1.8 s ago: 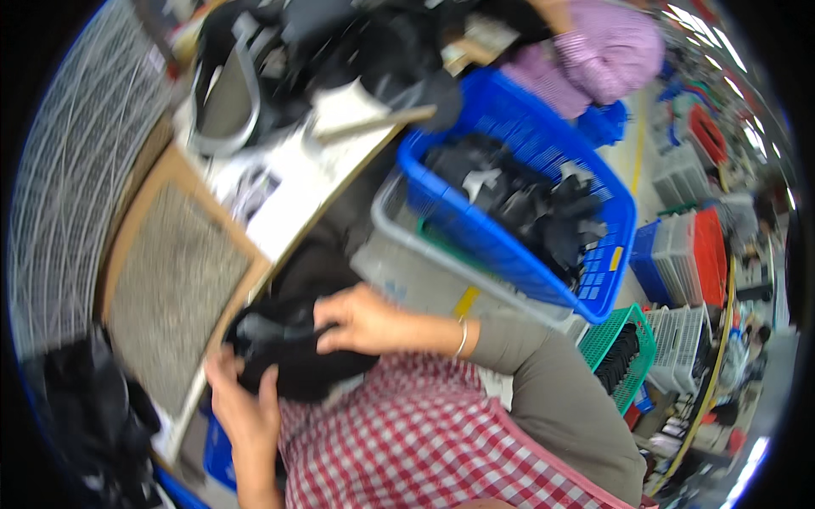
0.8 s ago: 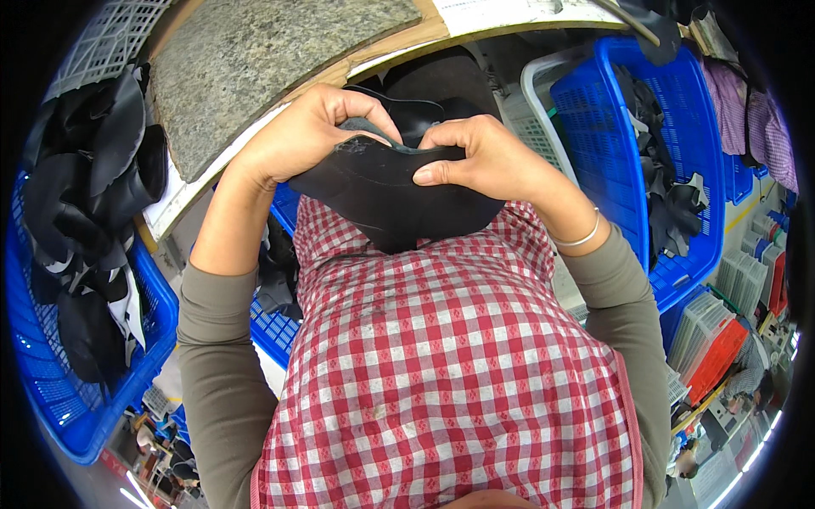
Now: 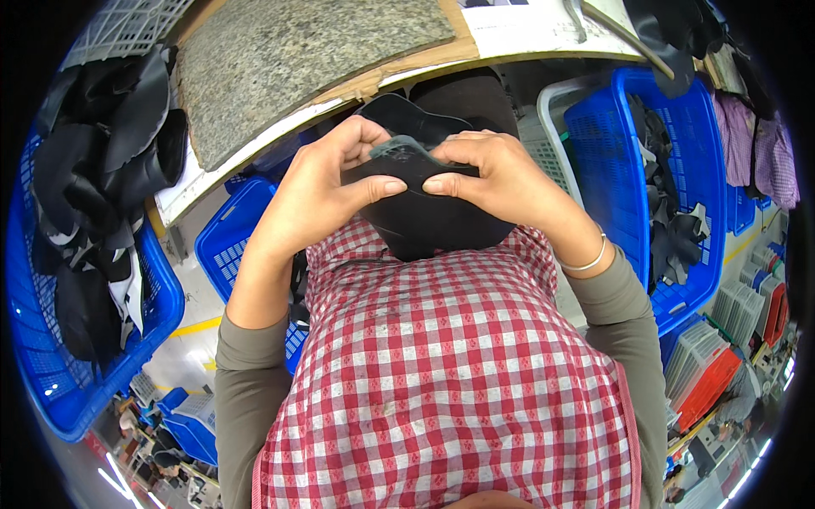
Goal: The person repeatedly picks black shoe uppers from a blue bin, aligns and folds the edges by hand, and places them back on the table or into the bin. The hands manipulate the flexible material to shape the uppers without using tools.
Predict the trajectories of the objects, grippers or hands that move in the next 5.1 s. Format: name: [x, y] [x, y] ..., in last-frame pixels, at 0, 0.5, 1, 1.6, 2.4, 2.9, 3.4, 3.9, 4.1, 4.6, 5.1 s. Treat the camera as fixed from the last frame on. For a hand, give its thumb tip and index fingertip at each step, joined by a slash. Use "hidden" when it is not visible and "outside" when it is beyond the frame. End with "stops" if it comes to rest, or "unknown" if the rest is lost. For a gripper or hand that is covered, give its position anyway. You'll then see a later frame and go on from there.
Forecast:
black shoe upper: [423, 204] [392, 215] [393, 224] [408, 222] [432, 208] [413, 216] [118, 386] hidden hidden hidden hidden
left hand: [397, 186]/[388, 153] [391, 189]/[380, 173] [393, 188]/[391, 167] [401, 169]/[392, 165] [410, 174]/[400, 149] [399, 158]/[391, 153] [204, 217]/[183, 221] [38, 198]/[35, 197] [44, 182]/[41, 183] [66, 178]/[68, 169] [272, 109]/[245, 73]
right hand: [427, 190]/[431, 166] [411, 193]/[432, 171] [416, 190]/[426, 171] [415, 186]/[430, 169] [408, 144]/[413, 157] [421, 191]/[448, 178] [478, 160]/[500, 174] [414, 214]/[423, 206] [400, 218]/[411, 212] outside unknown

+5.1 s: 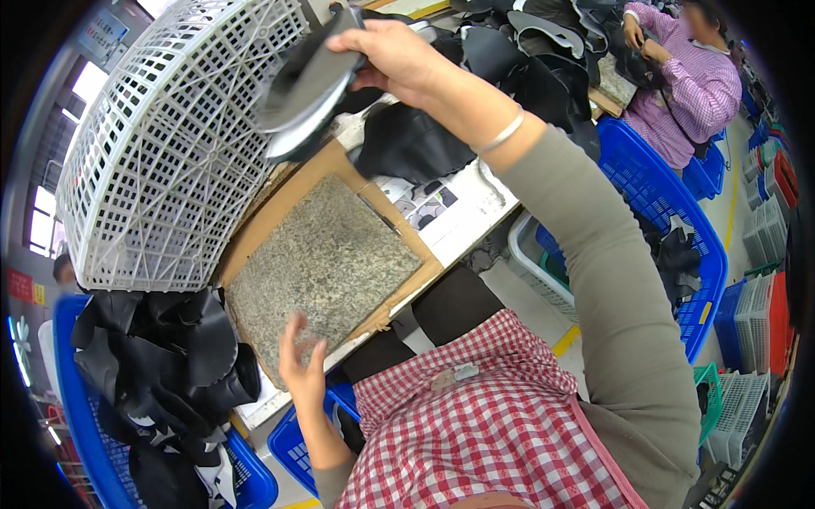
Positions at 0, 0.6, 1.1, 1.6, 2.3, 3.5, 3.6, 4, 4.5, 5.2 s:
black shoe upper with gray lining: [309, 92] [353, 238] [361, 241] [352, 266] [358, 277] [373, 280] [377, 269] [393, 252] [387, 256] [355, 297]
left hand: [323, 345]/[295, 321] [330, 321]/[307, 291] [337, 299]/[331, 264] [338, 317]/[314, 294] [342, 362]/[332, 334] [321, 344]/[305, 338] [328, 331]/[314, 325] [353, 311]/[346, 296] [347, 333]/[338, 306] [341, 334]/[357, 335]
right hand: [327, 41]/[324, 47] [437, 208]/[403, 217] [403, 210]/[373, 211] [364, 322]/[369, 300] [357, 327]/[342, 305] [438, 195]/[442, 219] [449, 192]/[449, 214] [474, 224]/[464, 214] [363, 323]/[365, 312] [360, 329]/[353, 324]

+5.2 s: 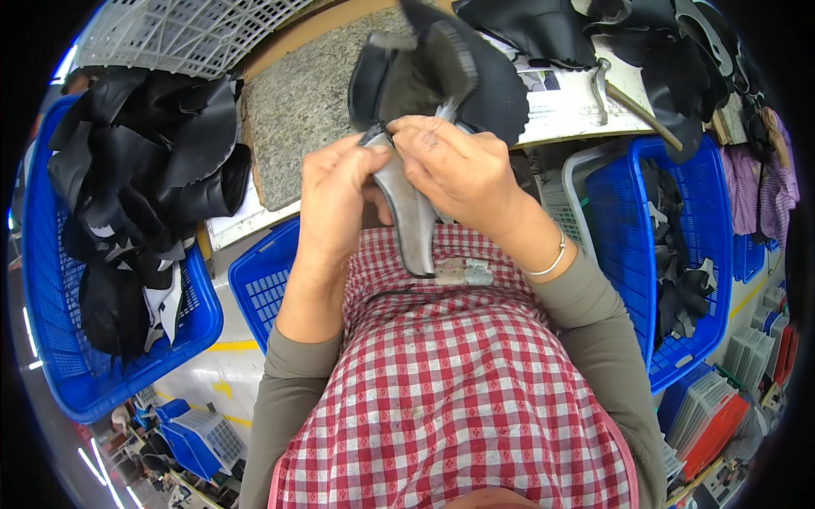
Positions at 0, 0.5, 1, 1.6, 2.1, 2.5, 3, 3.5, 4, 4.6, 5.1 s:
black shoe upper with gray lining: [420, 108] [413, 126] [415, 138] [430, 147] [425, 111] [397, 81] [402, 105] [393, 97] [390, 106] [414, 91] [388, 102]
left hand: [380, 146]/[400, 157] [374, 188]/[389, 163] [381, 192]/[397, 180] [405, 215]/[413, 188] [374, 181]/[402, 162] [481, 213]/[534, 186] [447, 216]/[467, 185] [439, 190]/[449, 171] [400, 220]/[412, 204] [412, 218]/[451, 189] [374, 133]/[379, 127]
right hand: [407, 151]/[405, 138] [423, 162]/[417, 124] [466, 163]/[461, 154] [479, 188]/[472, 181] [467, 164]/[463, 156] [464, 65]/[454, 63] [468, 92]/[455, 101] [460, 132]/[440, 132] [449, 131]/[440, 133] [477, 78]/[462, 80] [435, 118]/[430, 119]

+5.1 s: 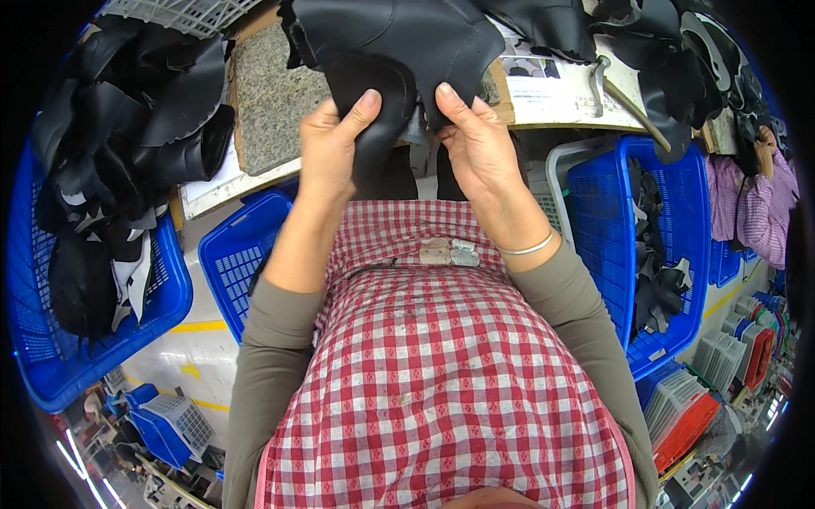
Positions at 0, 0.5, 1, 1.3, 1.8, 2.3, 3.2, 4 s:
black shoe upper with gray lining: [395, 61] [401, 95] [434, 199] [454, 197] [463, 229] [453, 228] [416, 244] [407, 244]
left hand: [376, 91]/[380, 86] [310, 126]/[318, 132] [390, 203]/[419, 201] [414, 197]/[411, 172] [455, 240]/[464, 228] [439, 241]/[457, 226] [408, 217]/[399, 213] [389, 225]/[406, 221]
right hand: [442, 82]/[436, 84] [456, 98]/[459, 82] [477, 225]/[468, 216] [485, 227]/[484, 223] [476, 246]/[486, 239] [464, 238]/[484, 234] [415, 234]/[437, 225] [426, 250]/[433, 237]

